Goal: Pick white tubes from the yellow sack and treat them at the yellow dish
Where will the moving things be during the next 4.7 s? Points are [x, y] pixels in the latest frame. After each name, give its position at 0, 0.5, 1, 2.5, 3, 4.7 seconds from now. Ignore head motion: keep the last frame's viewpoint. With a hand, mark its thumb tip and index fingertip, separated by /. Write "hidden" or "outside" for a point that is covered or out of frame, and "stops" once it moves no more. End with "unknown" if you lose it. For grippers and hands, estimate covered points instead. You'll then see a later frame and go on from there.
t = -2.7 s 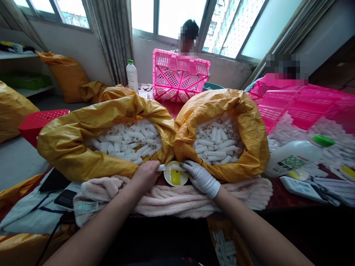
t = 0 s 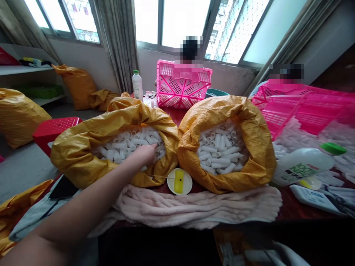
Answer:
short white plastic cap: hidden [156, 157] [162, 174] [163, 173] [167, 180] hidden
white plastic tube: hidden hidden hidden [179, 187] [178, 179] hidden
left hand: [155, 154]/[157, 148] [157, 162]/[159, 150] [159, 178]/[164, 173] [163, 176]/[161, 175] [170, 183]/[170, 182] [154, 171]/[155, 170]

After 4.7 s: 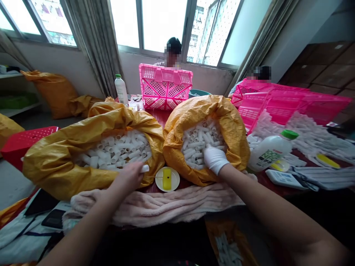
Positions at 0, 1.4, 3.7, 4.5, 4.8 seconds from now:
short white plastic cap: [145, 168] [151, 174] hidden hidden hidden
short white plastic cap: hidden hidden [148, 166] [152, 176] [152, 176]
left hand: [142, 172]/[143, 172] [149, 177]/[149, 179] [146, 170]/[146, 168] [151, 178]/[150, 179] [152, 178]/[149, 179]
right hand: [206, 153]/[205, 152] [177, 182]/[170, 177] [198, 158]/[198, 155] [174, 171]/[168, 167] [174, 175]/[167, 171]

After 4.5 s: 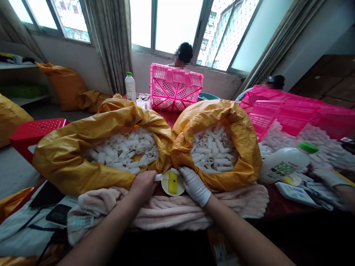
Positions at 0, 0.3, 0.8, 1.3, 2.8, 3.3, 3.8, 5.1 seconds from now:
white plastic tube: [175, 171] [174, 175] [174, 184] [172, 189] hidden hidden hidden hidden
short white plastic cap: hidden hidden hidden hidden hidden [151, 170] [158, 178] [158, 175]
white plastic tube: hidden hidden hidden hidden hidden hidden [176, 174] [172, 188]
left hand: [157, 180]/[155, 180] [157, 180]/[155, 181] [157, 180]/[155, 181] [158, 179]/[155, 179] [150, 156]/[150, 152] [151, 173]/[151, 173] [156, 180]/[156, 181] [158, 178]/[155, 179]
right hand: [181, 175]/[175, 170] [181, 179]/[174, 174] [183, 187]/[174, 183] [179, 197]/[172, 197] [232, 196]/[227, 188] [193, 157]/[196, 155] [182, 177]/[175, 174] [182, 193]/[176, 193]

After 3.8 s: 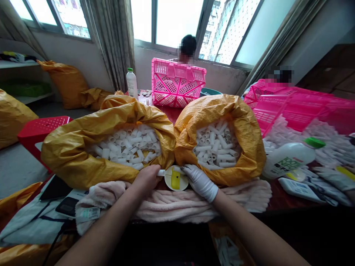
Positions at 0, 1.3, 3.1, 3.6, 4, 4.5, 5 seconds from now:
white plastic tube: [179, 169] [175, 182] hidden hidden hidden hidden hidden
white plastic tube: hidden hidden hidden [180, 166] [179, 169] [178, 175] [177, 179]
right hand: [185, 172]/[178, 169] [185, 188]/[179, 188] [189, 148]/[192, 146] [190, 163]/[188, 158] [184, 174]/[178, 167] [186, 179]/[178, 175] [186, 183]/[179, 179]

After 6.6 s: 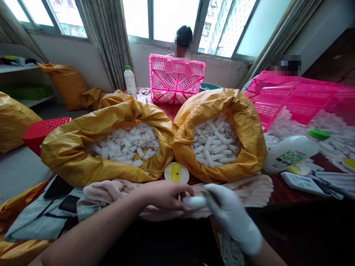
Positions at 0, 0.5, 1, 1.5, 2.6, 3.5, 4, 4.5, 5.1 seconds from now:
short white plastic cap: hidden hidden [158, 169] [158, 170] [160, 168] [178, 196] hidden hidden hidden
white plastic tube: hidden hidden [186, 158] [178, 167] [172, 173] [187, 194] hidden hidden hidden
left hand: [182, 200]/[187, 194] [143, 152]/[143, 152] [157, 173]/[156, 172] [158, 173]/[156, 174] [161, 171]/[158, 172] [186, 212]/[184, 201] [149, 153]/[152, 147] [142, 153]/[142, 152] [158, 173]/[158, 175]
right hand: [208, 196]/[205, 198] [248, 192]/[243, 187] [190, 163]/[188, 158] [184, 172]/[178, 166] [182, 176]/[178, 169] [189, 186]/[187, 193] [260, 210]/[256, 204] [205, 153]/[207, 152] [184, 171]/[177, 169]

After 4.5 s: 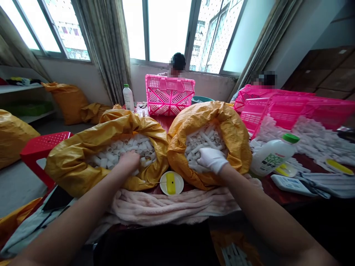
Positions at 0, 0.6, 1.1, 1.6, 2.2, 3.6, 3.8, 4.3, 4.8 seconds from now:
white plastic tube: hidden [172, 176] [170, 180] [170, 189] [170, 189] hidden hidden hidden hidden
left hand: [139, 162]/[138, 161] [154, 180]/[154, 182] [154, 180]/[154, 182] [154, 180]/[154, 182] [154, 181]/[153, 183] [148, 165]/[152, 164] [143, 166]/[144, 166] [156, 180]/[155, 180] [158, 179]/[156, 178]
right hand: [195, 159]/[197, 157] [178, 177]/[171, 175] [179, 182]/[171, 177] [177, 193]/[173, 194] [176, 190]/[174, 187] unknown

